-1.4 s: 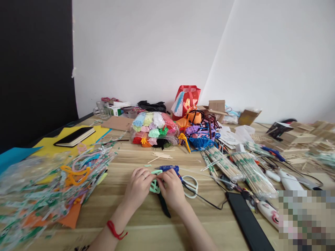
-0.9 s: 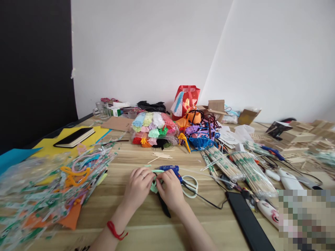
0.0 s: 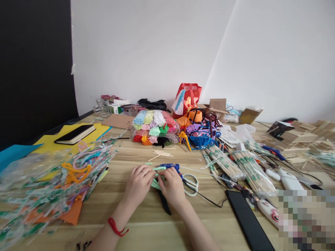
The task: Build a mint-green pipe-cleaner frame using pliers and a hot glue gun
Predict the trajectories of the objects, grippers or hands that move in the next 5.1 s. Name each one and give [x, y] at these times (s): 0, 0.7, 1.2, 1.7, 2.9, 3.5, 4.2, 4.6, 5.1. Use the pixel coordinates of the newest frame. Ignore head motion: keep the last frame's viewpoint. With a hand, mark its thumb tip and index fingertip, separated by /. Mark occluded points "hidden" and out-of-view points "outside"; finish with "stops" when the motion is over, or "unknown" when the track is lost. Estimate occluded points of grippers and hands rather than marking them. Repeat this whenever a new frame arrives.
mint-green pipe-cleaner frame: [157, 179] [157, 175] [157, 174] [157, 175] [155, 176] [156, 176] [165, 174] [175, 176] [170, 188]
left hand: [153, 174]/[157, 174] [150, 170]/[154, 169] [146, 167]/[146, 170] [147, 165]/[148, 167] [141, 163]/[139, 174] [149, 167]/[148, 169] [148, 166]/[148, 168] [148, 166]/[146, 170] [146, 163]/[152, 166]
right hand: [160, 176]/[158, 177] [163, 174]/[160, 174] [164, 173]/[161, 169] [163, 174]/[161, 169] [163, 174]/[160, 172] [162, 174]/[161, 174] [174, 164]/[172, 168] [180, 162]/[181, 163] [177, 161]/[174, 174]

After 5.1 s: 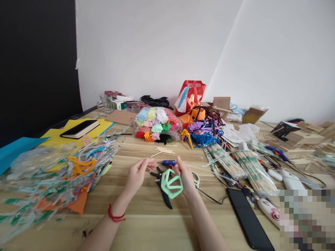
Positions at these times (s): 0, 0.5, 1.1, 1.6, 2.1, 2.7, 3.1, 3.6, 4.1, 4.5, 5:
mint-green pipe-cleaner frame: [172, 183] [165, 197] [164, 197] [165, 197] [164, 196] [163, 196] [164, 196] [164, 196] [164, 196] [164, 195] [167, 190]
left hand: [149, 158]/[154, 162] [157, 166]/[166, 167] [152, 159]/[161, 166] [151, 159]/[162, 168] [155, 162]/[163, 170] [157, 166]/[163, 168] [155, 164]/[163, 169] [159, 172]/[164, 170] [162, 174]/[165, 173] [157, 165]/[163, 171] [156, 163]/[158, 173]
right hand: [180, 157]/[176, 170] [163, 167]/[160, 172] [161, 168]/[157, 171] [161, 168]/[160, 173] [162, 169]/[160, 176] [159, 170]/[157, 174] [160, 170]/[159, 175] [161, 169]/[161, 175] [163, 172]/[167, 178] [164, 172]/[162, 176] [171, 165]/[169, 169]

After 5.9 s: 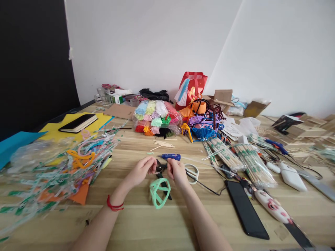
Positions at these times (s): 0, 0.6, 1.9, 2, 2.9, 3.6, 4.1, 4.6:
mint-green pipe-cleaner frame: [160, 192] [160, 195] [165, 166] [165, 170] [148, 149] stops
blue hot glue gun: [174, 157] [174, 157] [174, 157] [174, 157] [175, 157] [178, 147] [172, 148] [172, 149]
left hand: [157, 160]/[157, 168] [153, 158]/[150, 158] [148, 153]/[154, 156] [159, 163]/[162, 161] [143, 151]/[140, 148] [149, 160]/[149, 155] [151, 160]/[149, 157] [152, 159]/[148, 156]
right hand: [169, 158]/[170, 169] [155, 174]/[155, 172] [158, 165]/[156, 169] [157, 168]/[156, 168] [171, 160]/[180, 159] [175, 154]/[178, 154] [173, 159]/[176, 150] [175, 158]/[177, 149]

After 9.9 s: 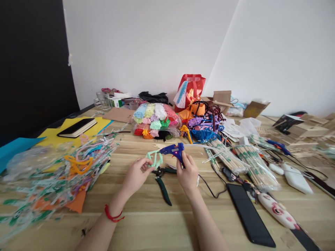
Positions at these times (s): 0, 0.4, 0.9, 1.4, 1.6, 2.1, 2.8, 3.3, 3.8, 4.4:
mint-green pipe-cleaner frame: [155, 158] [155, 159] [153, 157] [157, 155] [159, 156] [162, 158] stops
blue hot glue gun: [176, 150] [177, 150] [185, 147] [177, 160] stops
left hand: [153, 168]/[152, 166] [153, 168]/[152, 166] [152, 166]/[151, 164] [153, 166]/[150, 162] [154, 167]/[151, 163] [156, 169]/[158, 160] [157, 168]/[160, 161] stops
right hand: [181, 160]/[180, 150] [181, 160]/[181, 150] [182, 156]/[189, 150] [174, 165]/[181, 164] [176, 159]/[180, 154] [165, 166]/[165, 161] [164, 170]/[162, 161] [164, 169]/[162, 161] stops

